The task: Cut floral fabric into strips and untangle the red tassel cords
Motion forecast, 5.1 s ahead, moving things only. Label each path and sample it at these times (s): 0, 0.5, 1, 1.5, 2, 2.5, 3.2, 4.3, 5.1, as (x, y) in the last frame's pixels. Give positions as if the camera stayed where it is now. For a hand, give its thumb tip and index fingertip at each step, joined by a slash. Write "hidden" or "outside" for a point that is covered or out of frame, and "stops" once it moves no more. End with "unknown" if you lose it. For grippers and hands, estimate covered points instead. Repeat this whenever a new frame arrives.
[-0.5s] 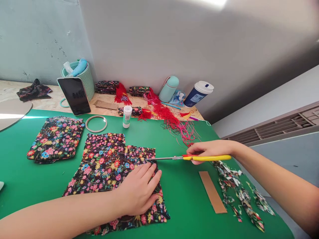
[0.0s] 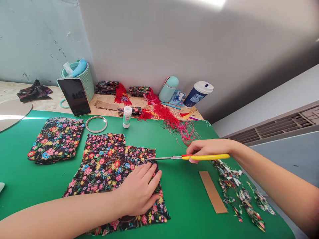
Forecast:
scissors with red and yellow handles: (187, 157) (187, 158) (186, 158) (185, 158) (184, 159) (181, 158) (180, 158) (176, 157) (175, 157)
right hand: (191, 163)/(197, 164) (189, 163)/(197, 161) (188, 163)/(196, 164) (187, 164)/(194, 163) (185, 163)/(196, 167) (183, 163)/(191, 166) (181, 162)/(189, 167) (176, 163)/(184, 166) (177, 165)/(186, 160)

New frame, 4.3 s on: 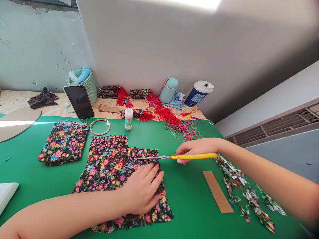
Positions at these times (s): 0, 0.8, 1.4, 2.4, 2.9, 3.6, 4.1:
right hand: (177, 162)/(186, 165) (178, 164)/(187, 159) (180, 166)/(186, 162) (180, 162)/(186, 163) (178, 162)/(183, 163) (178, 163)/(183, 162) (173, 159)/(180, 163)

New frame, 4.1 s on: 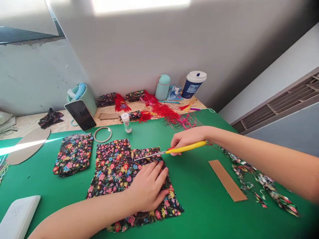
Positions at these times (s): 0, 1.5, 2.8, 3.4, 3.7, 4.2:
scissors with red and yellow handles: (170, 151) (169, 153) (169, 154) (184, 150) (182, 142) (176, 138)
right hand: (172, 155)/(181, 157) (171, 157)/(181, 158) (168, 157)/(182, 155) (181, 152)/(196, 150) (176, 143)/(188, 146) (173, 138)/(181, 143)

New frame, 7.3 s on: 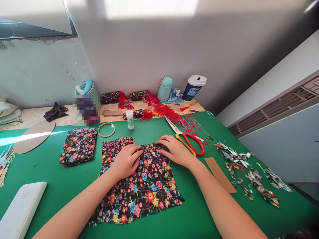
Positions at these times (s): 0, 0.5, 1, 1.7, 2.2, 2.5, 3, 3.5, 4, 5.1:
large black floral fabric sheet: (135, 181) (135, 181) (135, 181) (135, 181) (135, 181) (135, 181) (135, 181) (144, 181) stops
narrow floral fabric strip: (150, 148) (157, 141) (152, 168) (148, 148) (149, 147) (149, 148) (150, 147) (157, 146) (142, 148) (137, 148)
left hand: (139, 158)/(144, 152) (137, 157)/(143, 145) (131, 156)/(138, 140) (139, 156)/(143, 147) (139, 157)/(144, 148) (139, 157)/(145, 148) (148, 177)/(150, 168) (162, 191)/(166, 174) (144, 149)/(143, 141) (134, 144)/(134, 141)
right hand: (158, 150)/(156, 144) (163, 144)/(165, 140) (163, 170)/(161, 163) (158, 169)/(153, 159) (158, 155)/(156, 153) (163, 146)/(160, 146) (161, 142)/(162, 141) (165, 136)/(167, 136) (145, 155)/(143, 145) unknown

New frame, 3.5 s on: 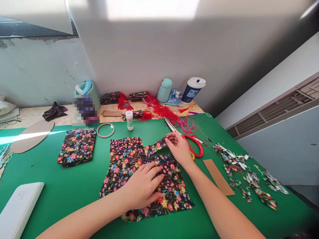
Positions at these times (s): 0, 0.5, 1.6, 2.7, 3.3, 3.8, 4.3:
scissors with red and yellow handles: (181, 138) (181, 138) hidden (160, 200) (156, 189) (160, 199) (169, 202)
narrow floral fabric strip: (156, 147) (140, 150) (136, 149) stops
left hand: (161, 192)/(165, 175) (143, 150)/(142, 142) (133, 145)/(133, 142) stops
right hand: (164, 138)/(167, 137) (144, 156)/(142, 146) unknown

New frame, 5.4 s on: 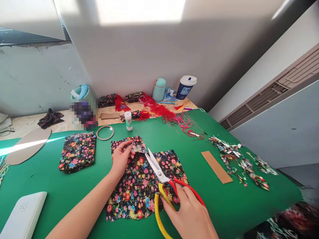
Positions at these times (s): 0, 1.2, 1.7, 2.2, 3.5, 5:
scissors with red and yellow handles: (166, 186) (177, 191) (209, 156) stops
narrow floral fabric strip: (138, 148) (138, 148) (159, 143) stops
left hand: (133, 145)/(132, 141) (133, 145)/(132, 141) (168, 145)/(169, 130) (146, 162)/(146, 144) (148, 157)/(147, 140) (146, 157)/(150, 147)
right hand: (166, 192)/(172, 184) (180, 200)/(181, 188) (208, 160)/(215, 160) (177, 177)/(170, 170) (162, 138)/(159, 141) (169, 143)/(165, 139)

